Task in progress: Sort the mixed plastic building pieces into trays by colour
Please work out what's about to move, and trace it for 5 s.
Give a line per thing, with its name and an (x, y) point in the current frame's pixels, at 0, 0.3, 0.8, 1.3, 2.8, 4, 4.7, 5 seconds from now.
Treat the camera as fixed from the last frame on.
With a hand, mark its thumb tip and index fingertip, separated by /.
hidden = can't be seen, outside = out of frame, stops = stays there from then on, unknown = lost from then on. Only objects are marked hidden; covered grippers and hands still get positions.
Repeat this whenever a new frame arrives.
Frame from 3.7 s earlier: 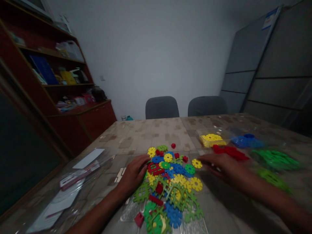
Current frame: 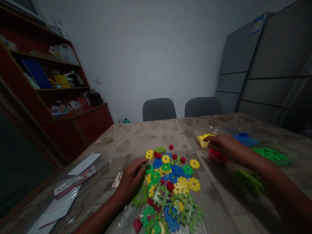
light green square lattice piece: (161, 195) (161, 195) (160, 195) (162, 183) hidden (170, 186) stops
small red block connector: (170, 187) (170, 187) (170, 187) (170, 187) (170, 187) (170, 187) (180, 169) hidden
right hand: (210, 145)/(202, 144) (176, 183)/(171, 180) (169, 186)/(164, 186) (169, 180)/(167, 179) unknown

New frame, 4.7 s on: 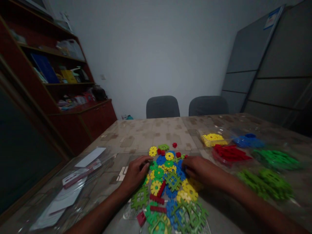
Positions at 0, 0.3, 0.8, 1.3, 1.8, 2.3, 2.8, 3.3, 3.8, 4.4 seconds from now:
small red cube connector: (186, 157) (186, 157) (184, 162) (223, 143) hidden hidden hidden hidden hidden hidden
right hand: (188, 170)/(185, 174) (189, 160)/(186, 160) (186, 170)/(184, 168) (222, 145)/(217, 145) (221, 147)/(219, 152) (223, 152)/(214, 151) (221, 152)/(218, 155) (217, 148)/(211, 147) (189, 183)/(180, 167) (184, 176)/(178, 167)

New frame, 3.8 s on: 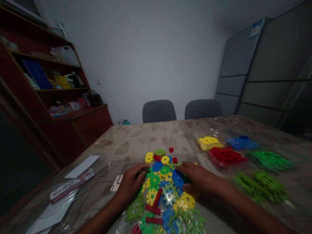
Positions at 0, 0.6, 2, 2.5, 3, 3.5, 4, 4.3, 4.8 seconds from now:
bunch of blue gear pieces: (177, 178) (176, 177) (178, 172) (181, 162) (225, 145) (243, 141) hidden hidden hidden
left hand: (145, 171)/(150, 169) (145, 173)/(151, 170) (146, 173)/(152, 171) (146, 174)/(152, 171) (149, 175)/(151, 171) (148, 177)/(151, 171) (147, 175)/(152, 171) (147, 177)/(153, 173) (149, 179)/(156, 174)
right hand: (186, 189)/(176, 173) (181, 182)/(175, 173) (176, 178)/(176, 176) (179, 167)/(181, 165) (223, 145)/(225, 145) (252, 136)/(249, 131) (227, 151)/(219, 146) (201, 200)/(188, 188) (193, 189)/(186, 184)

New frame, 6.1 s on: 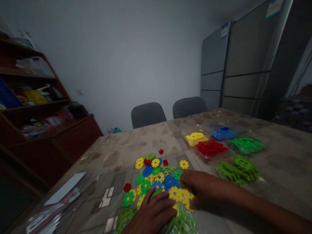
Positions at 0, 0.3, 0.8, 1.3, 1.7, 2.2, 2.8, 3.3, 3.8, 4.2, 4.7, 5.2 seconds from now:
bunch of yellow gear pieces: (181, 196) (181, 196) (186, 192) (182, 192) (176, 194) (166, 209) (176, 184) (192, 136) hidden hidden hidden hidden
handful of blue gear pieces: (170, 183) (170, 183) (170, 183) (170, 183) (170, 183) (170, 183) (170, 183) (170, 183) (170, 183) (170, 183) (171, 180) (173, 189)
left hand: (168, 223)/(177, 212) (167, 220)/(175, 213) outside/(176, 213) (170, 233)/(171, 215) (164, 217)/(169, 211) (165, 217)/(165, 201) (159, 211)/(164, 194) (159, 211)/(168, 200) (157, 203)/(163, 195) (148, 188)/(152, 181) (145, 188)/(152, 182) (147, 189)/(154, 189)
right hand: (197, 207)/(186, 191) (195, 209)/(185, 191) (196, 196)/(190, 187) (189, 204)/(184, 188) (185, 198)/(179, 192) (173, 214)/(171, 214) (181, 182)/(181, 184) (196, 129)/(193, 128) (180, 165)/(174, 162) (180, 184)/(174, 178) (175, 174)/(172, 179) (176, 192)/(172, 184)

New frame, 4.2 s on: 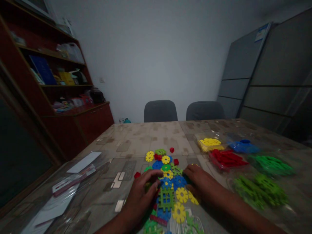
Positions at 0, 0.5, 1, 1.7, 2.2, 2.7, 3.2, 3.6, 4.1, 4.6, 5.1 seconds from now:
light green square lattice piece: (166, 198) (166, 198) (166, 198) (167, 200) (167, 208) (165, 214) (165, 214) hidden hidden hidden hidden
handful of blue gear pieces: (179, 182) (181, 180) (182, 190) (177, 184) (181, 180) (176, 187) (175, 187) (176, 189) (177, 188) (182, 186) (175, 195)
left hand: (159, 182)/(163, 177) (156, 181)/(162, 177) (158, 183)/(165, 185) (162, 188)/(166, 188) (167, 200)/(168, 196) (167, 197)/(165, 191) (162, 193)/(162, 195) (163, 206)/(161, 197) (161, 201)/(157, 200) (165, 215)/(164, 200) (165, 199)/(163, 199)
right hand: (190, 187)/(184, 180) (186, 175)/(182, 179) (184, 193)/(182, 184) (179, 189)/(175, 181) (178, 180)/(181, 184) (177, 195)/(171, 183) (181, 200)/(171, 184) (180, 204)/(171, 186) (178, 202)/(173, 192) (185, 196)/(177, 187) (173, 204)/(171, 198)

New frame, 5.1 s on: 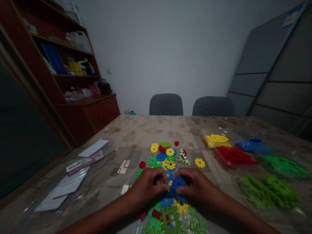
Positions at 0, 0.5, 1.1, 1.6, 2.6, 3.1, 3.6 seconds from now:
handful of blue gear pieces: (178, 185) (191, 164) (256, 132) hidden hidden hidden hidden
light green round lattice piece: (165, 144) (165, 144) (165, 144) (165, 144) (165, 144) (173, 164) (167, 164)
light green triangular lattice piece: (183, 157) (183, 157) (183, 157) (183, 157) (180, 162) (181, 164) (181, 171)
left hand: (168, 188)/(166, 188) (170, 179)/(170, 172) (165, 169)/(166, 168) (143, 151)/(146, 145) (160, 155)/(161, 141) (170, 167)/(172, 169) (168, 164)/(168, 166)
right hand: (177, 193)/(174, 188) (190, 170)/(186, 165) (255, 124)/(256, 130) (209, 159)/(201, 153) (187, 174)/(182, 170) (189, 173)/(184, 169) (185, 177)/(181, 170)

